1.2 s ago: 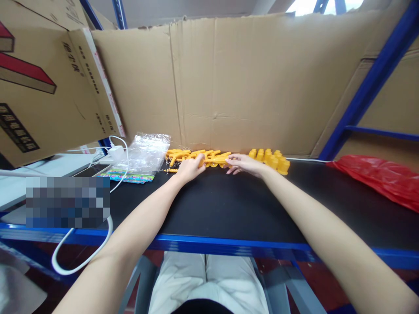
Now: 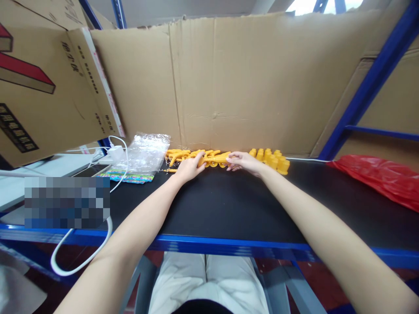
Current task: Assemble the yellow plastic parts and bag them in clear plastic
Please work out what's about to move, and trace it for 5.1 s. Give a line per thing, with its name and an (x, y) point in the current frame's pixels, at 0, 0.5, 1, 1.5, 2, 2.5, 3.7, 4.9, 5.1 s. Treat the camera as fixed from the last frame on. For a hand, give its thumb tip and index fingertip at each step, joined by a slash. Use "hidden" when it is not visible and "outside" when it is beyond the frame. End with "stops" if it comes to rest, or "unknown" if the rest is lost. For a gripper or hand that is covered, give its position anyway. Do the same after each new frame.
yellow plastic handle and cone assembly: (215, 158) (247, 138) (244, 156) (241, 159) (240, 157) (240, 157) (240, 157) hidden hidden
yellow plastic T-handle: hidden hidden hidden hidden (183, 167) (185, 168) (191, 145) (191, 154) (198, 160)
yellow plastic cone: hidden hidden hidden hidden hidden hidden (259, 166) (226, 160) (224, 162)
left hand: (205, 164)/(204, 154) (202, 165)/(205, 153) (202, 165)/(204, 157) (202, 165)/(204, 159) (180, 167)/(183, 165) (179, 174)/(185, 167) (195, 147)/(188, 149) (195, 153)/(190, 162) (200, 155)/(195, 167)
right hand: (226, 160)/(225, 158) (250, 144)/(254, 135) (246, 159)/(244, 154) (245, 163)/(240, 152) (265, 155)/(259, 145) (257, 159)/(252, 152) (249, 165)/(256, 159) (226, 164)/(222, 159) (224, 165)/(220, 160)

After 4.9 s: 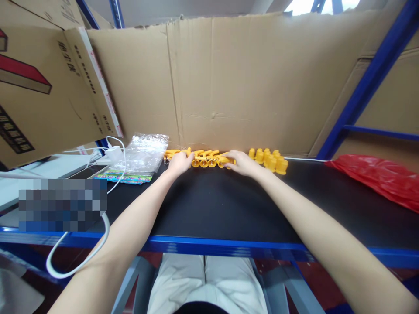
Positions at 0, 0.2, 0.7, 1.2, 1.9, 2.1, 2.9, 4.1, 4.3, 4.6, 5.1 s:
yellow plastic T-handle: (189, 154) (196, 160) (199, 157) (200, 158) (199, 160) (199, 159) (199, 160) stops
left hand: (193, 153)/(189, 163) (198, 156)/(194, 168) (202, 164)/(194, 142) (202, 164)/(199, 151) (201, 165)/(200, 151) (201, 164)/(200, 151) (201, 166)/(201, 152) stops
right hand: (225, 164)/(220, 159) (223, 165)/(218, 160) (221, 165)/(217, 160) (221, 167)/(217, 160) (224, 169)/(221, 156) (225, 161)/(224, 158) (224, 154)/(223, 163) (220, 162)/(223, 169) (220, 164)/(222, 167) (221, 166)/(223, 165) (221, 162)/(222, 164)

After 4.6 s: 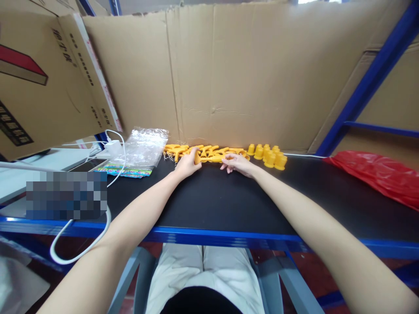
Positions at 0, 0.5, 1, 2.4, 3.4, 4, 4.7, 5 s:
right hand: (221, 161)/(223, 160) (220, 157)/(222, 159) (220, 151)/(222, 158) (220, 161)/(219, 156) (218, 162)/(214, 158) (218, 156)/(218, 159) (218, 164)/(216, 156) (218, 165)/(216, 155)

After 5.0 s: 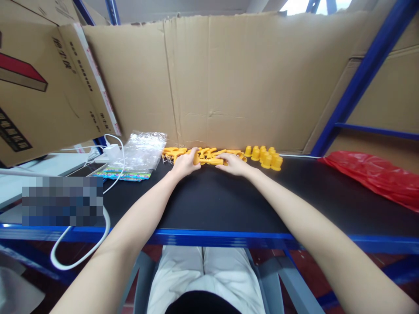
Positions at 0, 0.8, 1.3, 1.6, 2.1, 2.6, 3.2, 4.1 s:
yellow plastic T-handle: (198, 160) (194, 154) (226, 141) (229, 152) hidden hidden hidden hidden
yellow plastic cone: (217, 161) (207, 164) (234, 151) (235, 156) hidden hidden hidden hidden
yellow plastic T-handle: hidden hidden hidden hidden (173, 151) (179, 153) (176, 143) (172, 143)
left hand: (199, 164)/(198, 150) (193, 159)/(190, 142) (193, 157)/(190, 144) (191, 157)/(191, 145) (175, 160)/(179, 152) (176, 162)/(183, 158) (178, 146)/(179, 141) (176, 149)/(179, 143)
right hand: (217, 167)/(214, 157) (210, 170)/(205, 162) (229, 154)/(232, 149) (230, 156)/(236, 156) (227, 160)/(230, 148) (227, 161)/(229, 149) (227, 160)/(228, 147) (254, 149)/(248, 144)

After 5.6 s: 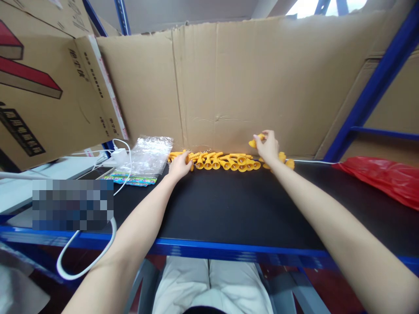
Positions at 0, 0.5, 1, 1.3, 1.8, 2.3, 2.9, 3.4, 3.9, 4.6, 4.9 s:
yellow plastic T-handle: (189, 157) (189, 158) (191, 159) (191, 159) (194, 161) (197, 163) (206, 165) stops
yellow plastic cone: (256, 141) (229, 167) (228, 167) (226, 166) (231, 164) (228, 166) (226, 165) (226, 166) (224, 165) (227, 161) (227, 161)
left hand: (192, 161)/(190, 152) (192, 161)/(191, 153) (194, 163)/(194, 154) (194, 163)/(195, 155) (195, 165)/(197, 157) (197, 166)/(199, 158) (207, 169)/(208, 164) stops
right hand: (255, 137)/(262, 133) (225, 173)/(228, 164) (227, 173)/(230, 168) (224, 177)/(222, 173) (231, 170)/(230, 164) (231, 170)/(227, 163) (230, 169)/(224, 162) (228, 171)/(223, 161) (229, 166)/(230, 163) (232, 163)/(232, 161) (230, 164)/(231, 159)

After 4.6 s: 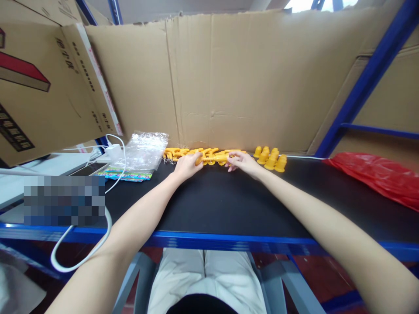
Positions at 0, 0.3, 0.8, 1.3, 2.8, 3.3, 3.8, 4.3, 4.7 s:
right hand: (226, 159)/(227, 157) (225, 160)/(226, 155) (227, 153)/(231, 162) (226, 158)/(226, 157) (226, 154)/(229, 163) (225, 157)/(226, 163) (223, 163)/(224, 158) stops

